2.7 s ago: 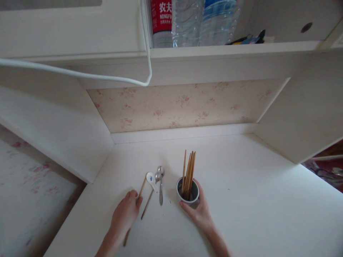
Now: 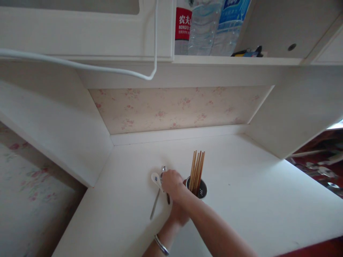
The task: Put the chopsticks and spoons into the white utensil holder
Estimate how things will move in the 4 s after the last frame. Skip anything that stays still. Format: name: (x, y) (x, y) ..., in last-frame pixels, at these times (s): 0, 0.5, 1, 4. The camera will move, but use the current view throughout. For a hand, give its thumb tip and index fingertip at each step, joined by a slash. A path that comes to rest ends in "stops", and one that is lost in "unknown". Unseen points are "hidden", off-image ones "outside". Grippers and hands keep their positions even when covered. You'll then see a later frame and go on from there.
large metal spoon: (166, 182) (165, 165) (204, 169) hidden
small long-handled metal spoon: (156, 198) (156, 198) (156, 198) (188, 170)
right hand: (166, 181)/(166, 179) (167, 173)/(166, 172) (202, 170)/(200, 173) (192, 202)/(197, 182)

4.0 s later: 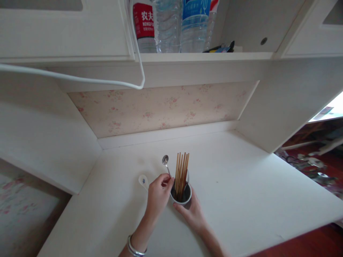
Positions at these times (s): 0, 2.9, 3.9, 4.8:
white perforated utensil holder: (181, 194) (170, 193) (182, 193) (226, 161)
small long-handled metal spoon: (169, 171) (221, 144) stops
white ceramic soup spoon: (144, 182) (178, 178) (224, 155) (224, 155)
left hand: (173, 178)/(173, 179) (182, 201)/(173, 180) (184, 208)/(179, 184) (180, 203)/(185, 202)
right hand: (176, 204)/(182, 182) (179, 175)/(179, 175) (181, 194)/(188, 179) (221, 164)/(230, 156)

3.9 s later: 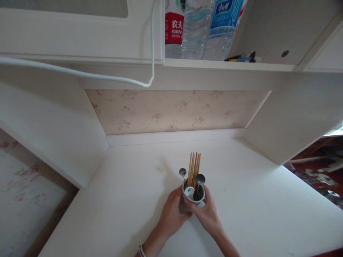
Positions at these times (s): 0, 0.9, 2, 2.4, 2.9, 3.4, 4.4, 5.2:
white perforated utensil holder: (192, 197) (235, 169) stops
left hand: (191, 214)/(188, 188) (187, 208)/(192, 207) (171, 207)/(178, 196) stops
right hand: (189, 198)/(196, 184) (230, 172)/(238, 164) (171, 200)/(167, 205) stops

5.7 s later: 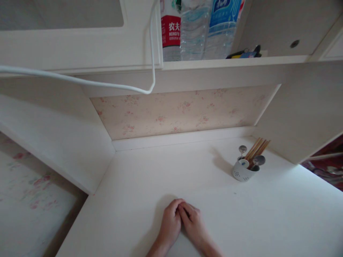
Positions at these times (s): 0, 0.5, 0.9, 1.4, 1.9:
white perforated utensil holder: (244, 171) (244, 171) (244, 171) (244, 169) (195, 228)
left hand: (179, 213)/(187, 203) (180, 207)/(186, 202) (182, 205)/(187, 207) (183, 206)/(184, 204) (163, 183)/(177, 178)
right hand: (179, 206)/(175, 211) (194, 197)/(190, 199) (265, 181)/(294, 184) (235, 167)/(245, 165) (194, 222)/(189, 205)

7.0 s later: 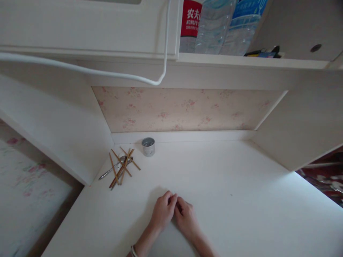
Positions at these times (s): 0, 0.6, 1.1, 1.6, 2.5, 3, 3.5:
large metal spoon: (111, 169) (111, 169) (111, 169) (111, 169) (104, 175) (105, 178) (121, 211)
bunch of wooden chopsticks: (122, 168) (122, 168) (122, 168) (122, 168) (123, 165) (122, 169) (141, 202)
left hand: (176, 194)/(174, 204) (176, 196)/(172, 208) (176, 197)/(172, 208) (176, 198)/(172, 209) (131, 162)/(130, 159) (134, 161)/(131, 156) (151, 190)/(146, 180)

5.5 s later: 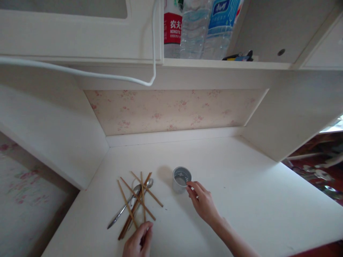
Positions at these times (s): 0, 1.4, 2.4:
single wooden chopstick: hidden (151, 165) (180, 163)
left hand: (153, 229)/(153, 226) (156, 168)/(154, 165) (178, 167)/(178, 167)
right hand: (189, 188)/(185, 185) (190, 211)/(187, 214) (190, 211)/(188, 214)

